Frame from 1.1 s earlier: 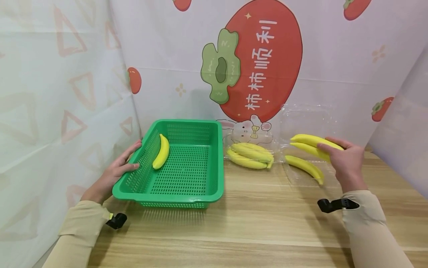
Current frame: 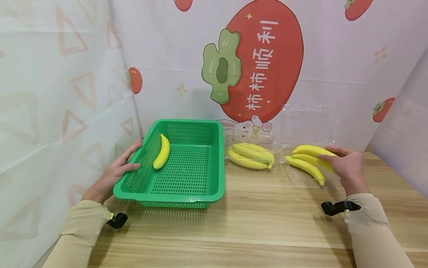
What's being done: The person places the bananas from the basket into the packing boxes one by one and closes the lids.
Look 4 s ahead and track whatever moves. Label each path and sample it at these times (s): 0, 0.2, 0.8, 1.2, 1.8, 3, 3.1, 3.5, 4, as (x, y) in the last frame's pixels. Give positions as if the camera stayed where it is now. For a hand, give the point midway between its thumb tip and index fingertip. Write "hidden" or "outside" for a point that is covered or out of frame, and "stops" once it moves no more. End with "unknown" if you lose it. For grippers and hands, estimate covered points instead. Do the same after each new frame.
right hand: (323, 151) (324, 153) (326, 155) (326, 157) (328, 157) (328, 143) stops

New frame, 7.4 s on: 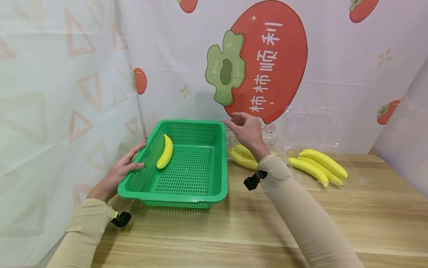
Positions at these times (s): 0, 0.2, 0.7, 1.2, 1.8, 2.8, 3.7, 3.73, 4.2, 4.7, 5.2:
right hand: (228, 118) (223, 116) (209, 110) (199, 108) (190, 111) (171, 118) (162, 129) (162, 130) (163, 134) (164, 137) (164, 142)

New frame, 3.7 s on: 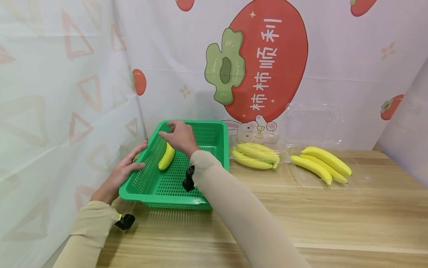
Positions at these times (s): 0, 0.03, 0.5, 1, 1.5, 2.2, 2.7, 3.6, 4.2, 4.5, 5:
single yellow banana: (169, 155) (169, 155) (169, 155) (169, 155) (169, 155) (169, 155) (169, 152) (173, 150) (174, 149) (176, 149) (177, 140)
right hand: (162, 130) (162, 130) (163, 134) (164, 138) (164, 143) (165, 151) (162, 157) (169, 161) (175, 151) (175, 146) (176, 139)

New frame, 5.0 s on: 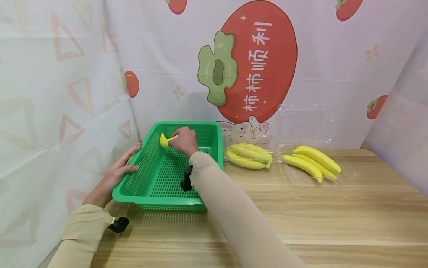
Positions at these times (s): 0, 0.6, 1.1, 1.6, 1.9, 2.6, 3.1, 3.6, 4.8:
single yellow banana: (171, 141) (170, 135) (170, 134) (168, 132) (168, 131) (165, 127) (165, 122) (176, 119) (203, 120)
right hand: (170, 140) (169, 134) (169, 133) (167, 132) (166, 131) (163, 127) (164, 122) (175, 117) (203, 118)

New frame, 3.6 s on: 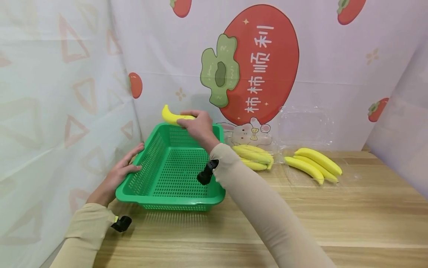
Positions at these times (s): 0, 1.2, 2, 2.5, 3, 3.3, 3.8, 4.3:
single yellow banana: (179, 119) (205, 121) (223, 127) (236, 129) (241, 131) (244, 130) (245, 130) (250, 129)
right hand: (178, 118) (206, 118) (225, 126) (238, 128) (244, 130) (247, 129) (247, 129) (253, 128)

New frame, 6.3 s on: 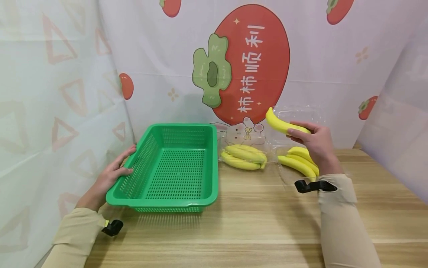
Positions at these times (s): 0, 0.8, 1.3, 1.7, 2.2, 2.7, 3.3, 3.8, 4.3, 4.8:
single yellow banana: (286, 127) (294, 128) (298, 132) (299, 135) (298, 143) (296, 153) (294, 160) (293, 166) stops
right hand: (289, 126) (299, 127) (302, 131) (303, 135) (302, 142) (300, 151) (300, 159) (298, 164) (300, 145) (307, 137)

